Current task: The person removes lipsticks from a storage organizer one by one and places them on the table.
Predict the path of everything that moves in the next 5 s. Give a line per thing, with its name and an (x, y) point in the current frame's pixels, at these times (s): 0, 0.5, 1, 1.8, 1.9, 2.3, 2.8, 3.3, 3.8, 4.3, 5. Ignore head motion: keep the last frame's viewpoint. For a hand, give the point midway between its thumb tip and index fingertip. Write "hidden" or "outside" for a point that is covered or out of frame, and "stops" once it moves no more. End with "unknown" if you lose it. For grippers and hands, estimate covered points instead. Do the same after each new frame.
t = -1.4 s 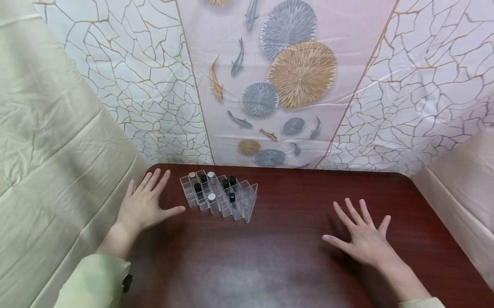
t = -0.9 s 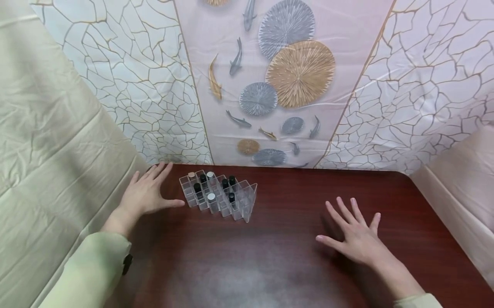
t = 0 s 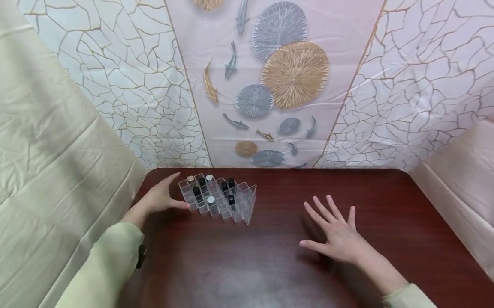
clear acrylic lipstick organizer: (218, 198) (218, 198) (219, 199) (223, 201) (224, 201) (233, 202) (243, 203) (255, 205) (266, 205) stops
red lipstick with gold cap: (191, 181) (192, 181) (191, 182) (194, 187) (196, 188) (203, 189) (213, 192) (225, 193) (235, 194) stops
dark lipstick with black cap: (202, 183) (203, 183) (203, 184) (206, 187) (207, 188) (215, 190) (226, 191) (238, 193) (248, 193) stops
left hand: (191, 188) (195, 189) (196, 191) (200, 196) (201, 196) (209, 198) (221, 200) (232, 201) (242, 202) stops
right hand: (306, 221) (294, 221) (287, 219) (281, 207) (281, 205) (284, 202) unknown

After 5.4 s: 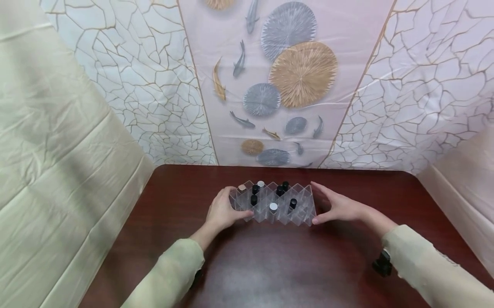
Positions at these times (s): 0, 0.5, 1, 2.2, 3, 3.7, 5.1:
left hand: (250, 200) (249, 200) (250, 200) (249, 200) (248, 200) (246, 191) (249, 186)

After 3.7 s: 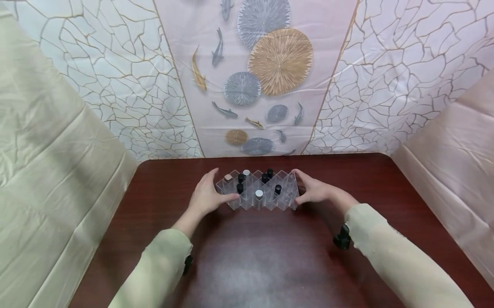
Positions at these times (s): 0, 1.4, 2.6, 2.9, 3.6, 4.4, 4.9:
red lipstick with gold cap: (229, 181) (229, 181) (229, 179) (229, 179) (229, 178) (228, 172) (225, 166)
left hand: (233, 180) (236, 175) (237, 177) (236, 177) (234, 177) (234, 166) (231, 159)

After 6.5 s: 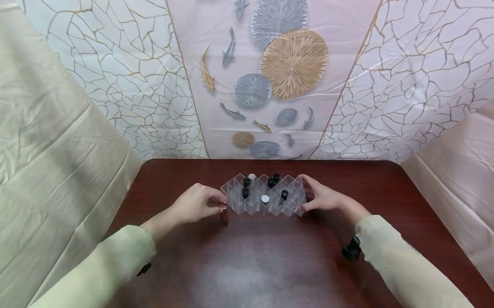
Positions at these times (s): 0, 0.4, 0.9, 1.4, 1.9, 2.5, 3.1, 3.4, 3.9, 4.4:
red lipstick with gold cap: (224, 215) (222, 222) (215, 229) (213, 233) (209, 231) (202, 231) stops
left hand: (230, 206) (228, 213) (222, 221) (220, 225) (215, 223) (208, 224) (208, 224) (210, 222) (224, 204) (238, 188)

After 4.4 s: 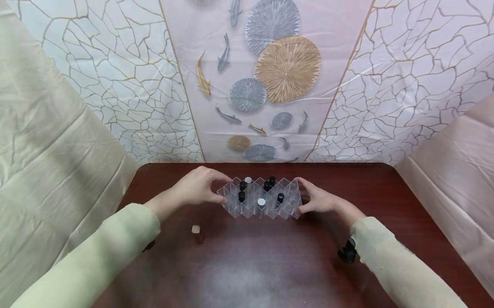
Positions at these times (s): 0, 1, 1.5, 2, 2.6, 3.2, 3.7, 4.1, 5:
left hand: (234, 191) (246, 190) (245, 191) (245, 185) (249, 184) (249, 186) (250, 181) (249, 180) (247, 187)

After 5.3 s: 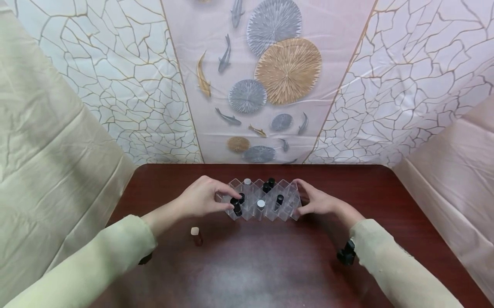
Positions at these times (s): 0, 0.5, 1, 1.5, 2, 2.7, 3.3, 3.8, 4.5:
dark lipstick with black cap: (236, 206) (228, 225) (224, 237) (222, 238) stops
left hand: (242, 202) (234, 220) (230, 231) (228, 232) (227, 232) (230, 225) (238, 203) (243, 194) (246, 194)

